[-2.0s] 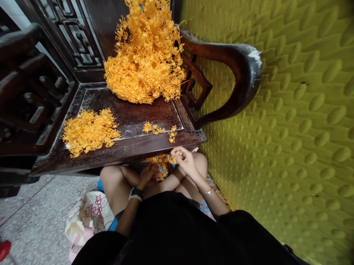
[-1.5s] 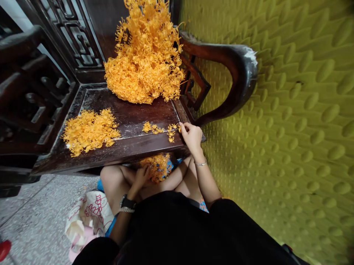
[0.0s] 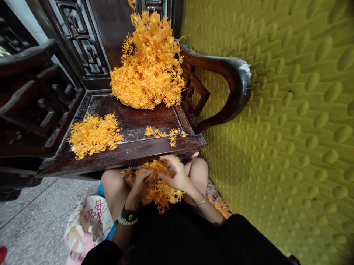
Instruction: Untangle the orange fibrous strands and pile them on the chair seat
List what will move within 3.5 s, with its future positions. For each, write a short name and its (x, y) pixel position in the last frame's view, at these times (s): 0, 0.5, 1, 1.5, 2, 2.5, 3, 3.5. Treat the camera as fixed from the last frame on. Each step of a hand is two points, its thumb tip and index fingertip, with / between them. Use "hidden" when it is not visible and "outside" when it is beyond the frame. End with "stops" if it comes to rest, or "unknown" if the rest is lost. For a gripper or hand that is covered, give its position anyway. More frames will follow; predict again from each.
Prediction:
tangled bunch of orange strands: (159, 186) (162, 189) (161, 194) (154, 197) (155, 200) (164, 192) (163, 191) (165, 200)
left hand: (152, 169)/(144, 182) (136, 163)/(133, 182) (147, 172)/(146, 162) (147, 181)/(141, 191) (111, 172)/(116, 188) (146, 184)/(147, 166) (161, 178)/(161, 187) (150, 189)/(150, 195)
right hand: (161, 170)/(161, 158) (148, 191)/(157, 189) (156, 179)/(160, 184) (184, 163)/(189, 176) (191, 156)/(194, 173) (195, 147)/(194, 170) (166, 189)/(163, 157) (173, 183)/(172, 183)

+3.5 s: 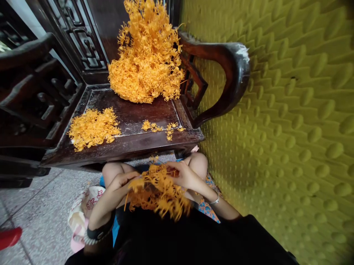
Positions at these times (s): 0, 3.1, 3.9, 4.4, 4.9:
tangled bunch of orange strands: (158, 191) (142, 174) (151, 154) stops
long branched orange strand: hidden hidden (221, 193) (207, 178) (208, 176)
left hand: (143, 180)/(143, 185) (153, 184)/(153, 171) (170, 153)/(167, 149) unknown

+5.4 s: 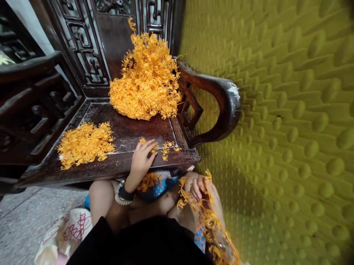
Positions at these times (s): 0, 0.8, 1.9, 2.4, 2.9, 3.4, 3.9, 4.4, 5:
long branched orange strand: (207, 213) (186, 194) (161, 214) (160, 188) (165, 189) (170, 190) (161, 212) (155, 195) (162, 209)
left hand: (156, 150)/(157, 144) (168, 161)/(176, 155) unknown
right hand: (206, 178)/(202, 191) (215, 169)/(206, 183) (210, 208)/(196, 225) (193, 180)/(196, 198) unknown

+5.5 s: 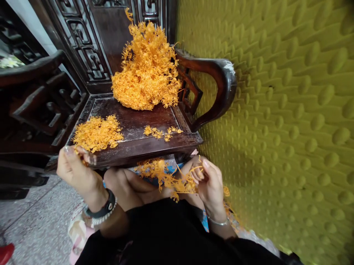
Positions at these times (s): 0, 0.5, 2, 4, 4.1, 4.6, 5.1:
long branched orange strand: (178, 182) (165, 162) (183, 158) (158, 162) (160, 163) (159, 180) (162, 150)
left hand: (75, 150)/(92, 156) (137, 158)/(136, 165) (171, 178)/(170, 195) (148, 162)/(152, 154) (165, 172)/(164, 157) (115, 131)/(122, 137) (127, 133)/(130, 132)
right hand: (201, 159)/(202, 176) (197, 139)/(196, 152) (180, 150)/(180, 166) (165, 166)/(178, 176) (162, 171)/(177, 178) (170, 173)/(186, 184) (171, 155)/(169, 166)

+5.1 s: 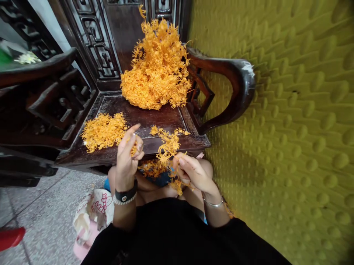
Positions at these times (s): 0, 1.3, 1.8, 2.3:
long branched orange strand: (170, 153) (168, 169) stops
left hand: (136, 133)/(138, 132) (162, 154)/(161, 165) (158, 153)/(161, 161) (162, 153)/(164, 164)

